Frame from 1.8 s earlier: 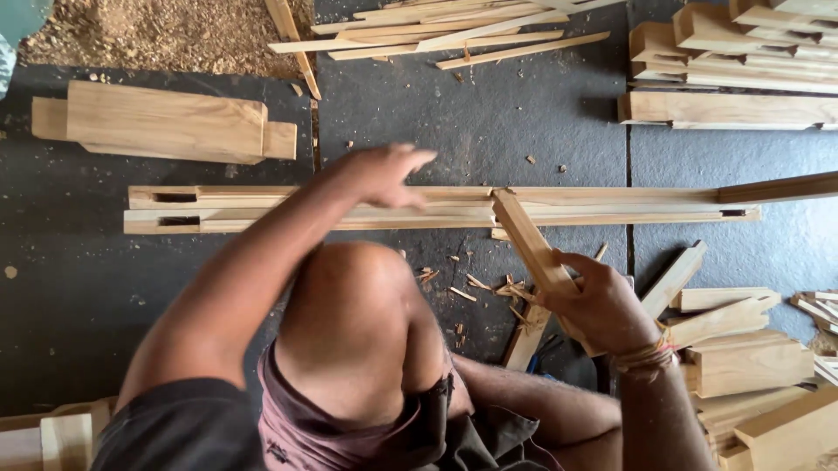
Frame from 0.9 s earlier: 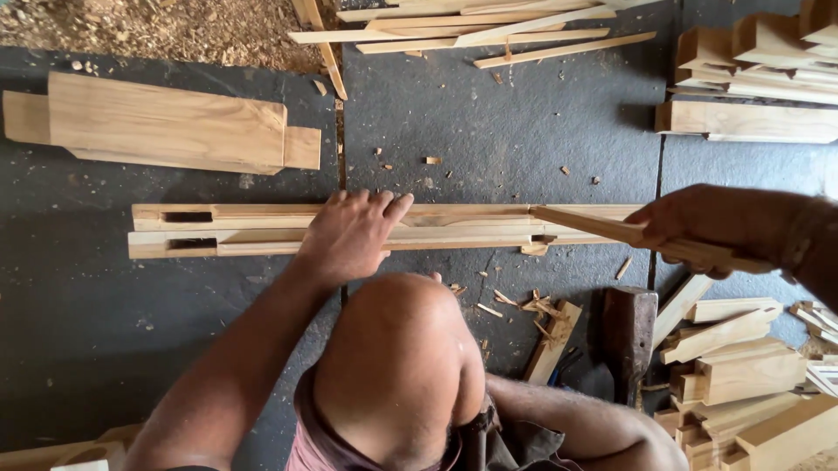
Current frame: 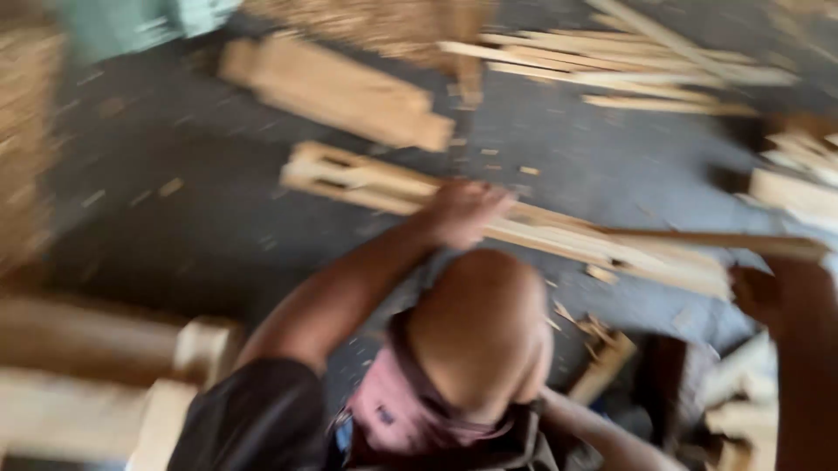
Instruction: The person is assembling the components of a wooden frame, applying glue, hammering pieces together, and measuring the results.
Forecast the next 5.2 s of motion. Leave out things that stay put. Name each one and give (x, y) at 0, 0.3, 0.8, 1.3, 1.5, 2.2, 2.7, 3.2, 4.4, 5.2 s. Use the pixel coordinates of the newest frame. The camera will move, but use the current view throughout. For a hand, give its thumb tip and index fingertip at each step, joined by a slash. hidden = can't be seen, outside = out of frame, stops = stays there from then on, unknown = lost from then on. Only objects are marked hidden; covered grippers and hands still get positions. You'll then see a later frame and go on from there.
wide wooden board with tenons: (338, 92) (338, 92) (338, 92) (338, 111) (342, 43) (358, 168) (442, 206) (344, 146) (363, 102) (330, 192)
long mortised wooden stile: (563, 222) (563, 222) (563, 222) (563, 222) (563, 222) (563, 222) (563, 222) (563, 222) (563, 222) (508, 133)
left hand: (484, 215)/(500, 204) (530, 232)/(550, 205) (410, 139)/(429, 126) (335, 139)/(378, 71) (343, 80)/(350, 13) (328, 105)/(339, 99) (340, 137)/(354, 63) (319, 148)/(288, 93) (322, 177)/(323, 130) (302, 257)/(298, 246)
right hand: (709, 297)/(700, 300) (576, 389)/(579, 384) (544, 367)/(548, 355) (541, 365)/(545, 354) (537, 369)/(542, 358) (553, 359)/(558, 347) (446, 277)/(478, 206) (511, 246)/(527, 223) (547, 204)/(552, 211) (525, 201)/(552, 181)

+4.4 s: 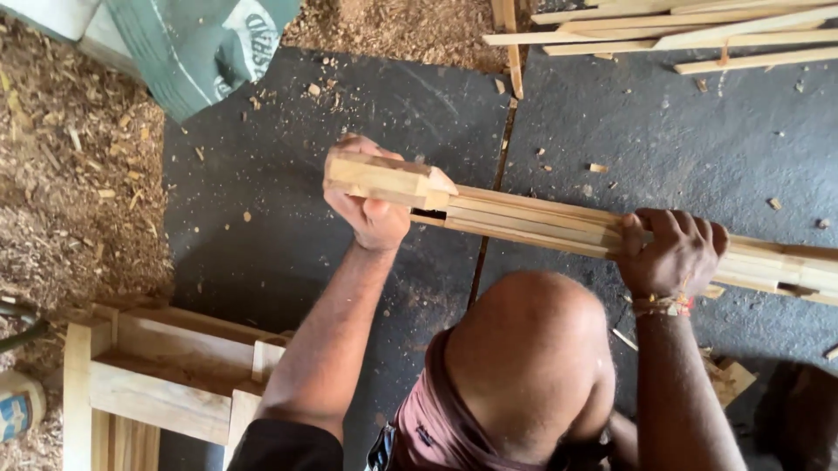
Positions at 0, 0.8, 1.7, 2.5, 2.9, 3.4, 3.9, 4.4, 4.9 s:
wide wooden board with tenons: (390, 181) (387, 226) (479, 126) (598, 323) (598, 323) (598, 323) (472, 236) hidden (533, 276)
long mortised wooden stile: (753, 249) (615, 180) (717, 193) (740, 294) stops
long mortised wooden stile: (746, 275) (746, 275) (746, 275) (750, 300) outside (755, 331) (756, 330) (737, 332) (737, 332)
left hand: (374, 207)/(379, 151) (361, 275)/(358, 264) (399, 177)/(360, 148) (432, 240)/(437, 196) (503, 246)/(501, 248) (462, 195)/(406, 133) (396, 175)/(394, 132) (376, 442)/(395, 274) (369, 237)/(368, 208)
right hand: (635, 214)/(641, 221) (608, 209)/(643, 187) (582, 223)/(616, 176) (627, 250)/(631, 238) (742, 332)/(819, 315) (646, 300)/(665, 276) (600, 283)/(626, 236) (597, 238)/(599, 220) (501, 214)/(516, 170)

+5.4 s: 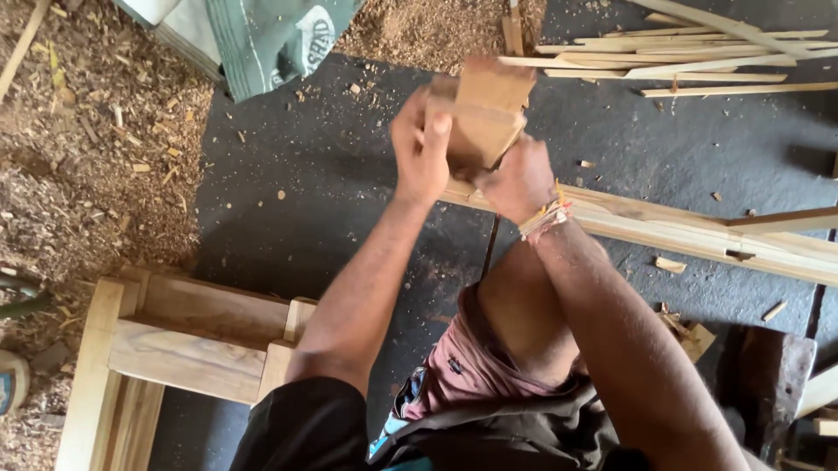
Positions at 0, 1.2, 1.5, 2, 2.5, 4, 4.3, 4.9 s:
wide wooden board with tenons: (482, 120) (445, 148) (437, 134) (411, 123) outside (441, 116) stops
long mortised wooden stile: (694, 245) (694, 245) (694, 245) (738, 259) outside outside (784, 144) outside
left hand: (453, 126)/(465, 106) (402, 140)/(408, 128) (402, 150)/(398, 127) (371, 141)/(366, 120) outside (406, 132)/(412, 148) (461, 188)/(447, 190) (740, 180)/(739, 117)
right hand: (464, 172)/(479, 139) (755, 387)/outside (712, 316)/(765, 308) (641, 271)/(686, 224) (670, 241)/(682, 221) outside (802, 196)/outside (822, 209)/outside

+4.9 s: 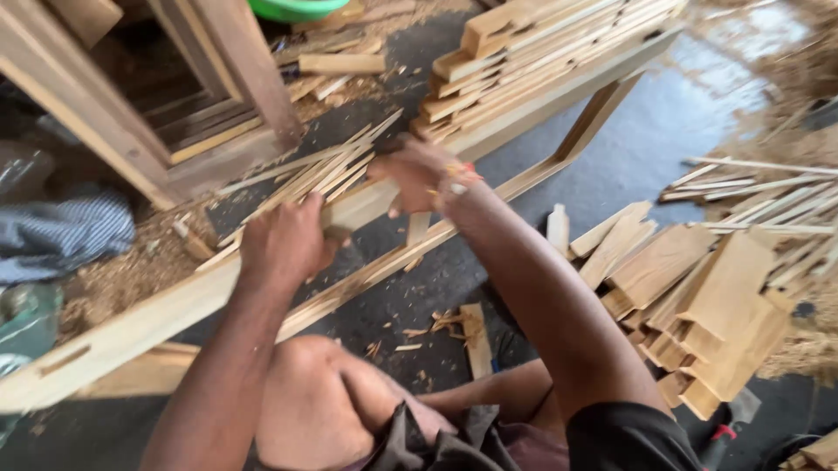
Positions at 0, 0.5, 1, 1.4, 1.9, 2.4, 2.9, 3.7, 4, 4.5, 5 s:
short narrow wooden crossbar: (419, 222) (427, 189) (420, 169) (418, 142) (431, 151) (442, 189) stops
long mortised wooden stile: (373, 199) (394, 161) (379, 135) (360, 107) (370, 123) (392, 150) (387, 155) (401, 159) (407, 165) (374, 158) (409, 147)
dark wooden mallet: (525, 281) (525, 281) (525, 281) (525, 281) (525, 281) (525, 281) (515, 255) (625, 47) (660, 32) (515, 86) (488, 108)
left hand: (346, 243)/(314, 214) (353, 219)/(320, 178) (334, 197)/(303, 149) (313, 171)/(277, 122) (328, 191)/(294, 142) (345, 207)/(310, 171) (346, 212)/(312, 178) (352, 214)/(314, 185) (357, 218)/(320, 186) (348, 207)/(311, 175) (209, 202)/(212, 218)
right hand: (396, 220)/(371, 175) (396, 198)/(438, 160) (400, 180)/(421, 156) (390, 161)/(413, 140) (398, 173)/(421, 138) (522, 247)/(545, 218) (534, 288)/(544, 272) (636, 114)/(665, 67) (651, 97)/(699, 43) (535, 147)/(555, 91) (521, 162)/(517, 128)

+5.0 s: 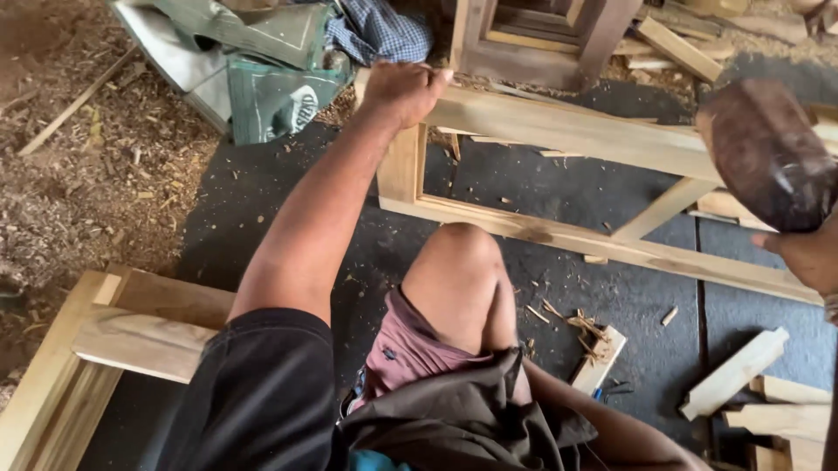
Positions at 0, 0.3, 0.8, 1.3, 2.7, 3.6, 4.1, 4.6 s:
short narrow wooden crossbar: (661, 209) (661, 209) (661, 209) (661, 209) (586, 239) (558, 240) (551, 223) (550, 223)
wide wooden board with tenons: (402, 160) (402, 160) (402, 160) (402, 160) (386, 179) (408, 131) (378, 140) (344, 150)
long mortised wooden stile: (609, 246) (609, 246) (609, 246) (609, 246) (561, 205) (545, 181) (552, 154) (551, 143)
long mortised wooden stile: (642, 141) (641, 133) (661, 68) (643, 95) (600, 290) (574, 315) (557, 313) (529, 320)
wooden end rail: outside outside outside outside outside (810, 219) (817, 248) hidden
dark wooden mallet: (769, 154) (718, 130) (711, 288) (719, 276) (664, 276) (637, 245) stops
left hand: (449, 76)/(437, 93) (457, 70)/(449, 77) (544, 89)/(531, 35) (562, 127)/(568, 96) (509, 276)/(514, 265) (522, 207)/(541, 159) (520, 161)/(538, 140) (530, 143)/(543, 124)
right hand: (758, 232)/(787, 195) (730, 207)/(807, 150) (648, 309)/(659, 314) (656, 301)/(683, 305) (678, 338)/(668, 325) (675, 304)/(653, 284) (617, 319)/(608, 295) (601, 344)/(576, 308)

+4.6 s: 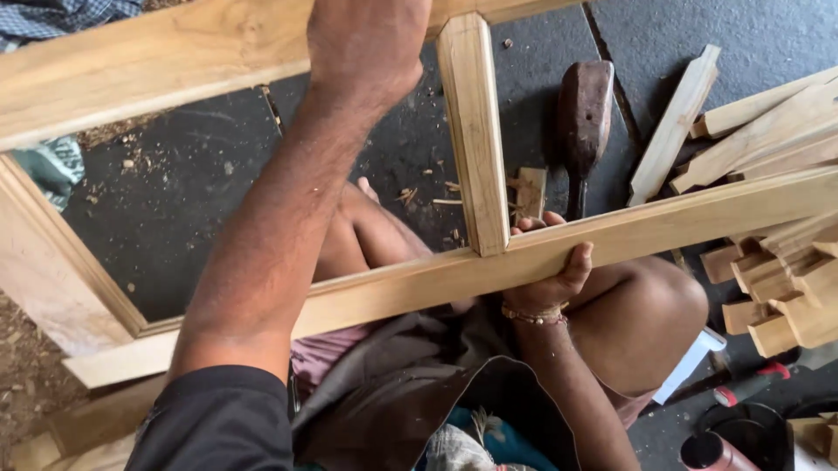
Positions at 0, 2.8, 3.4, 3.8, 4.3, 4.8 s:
short narrow wooden crossbar: (474, 133) (515, 151) (445, 144) (444, 143) (442, 156) (441, 161)
wide wooden board with tenons: (59, 262) (75, 303) (82, 306) hidden hidden hidden
long mortised wooden stile: (432, 13) (373, 41) (422, 22) (411, 21) (407, 25) (402, 32)
long mortised wooden stile: (498, 266) (499, 265) (478, 255) (506, 247) (496, 258) (492, 260)
wooden end rail: hidden hidden (787, 23) outside outside outside
right hand: (592, 249)/(550, 216) (507, 79)/(471, 110) (538, 228)/(494, 225) (547, 232)/(504, 224) (543, 240)/(501, 231) (541, 243)/(500, 236)

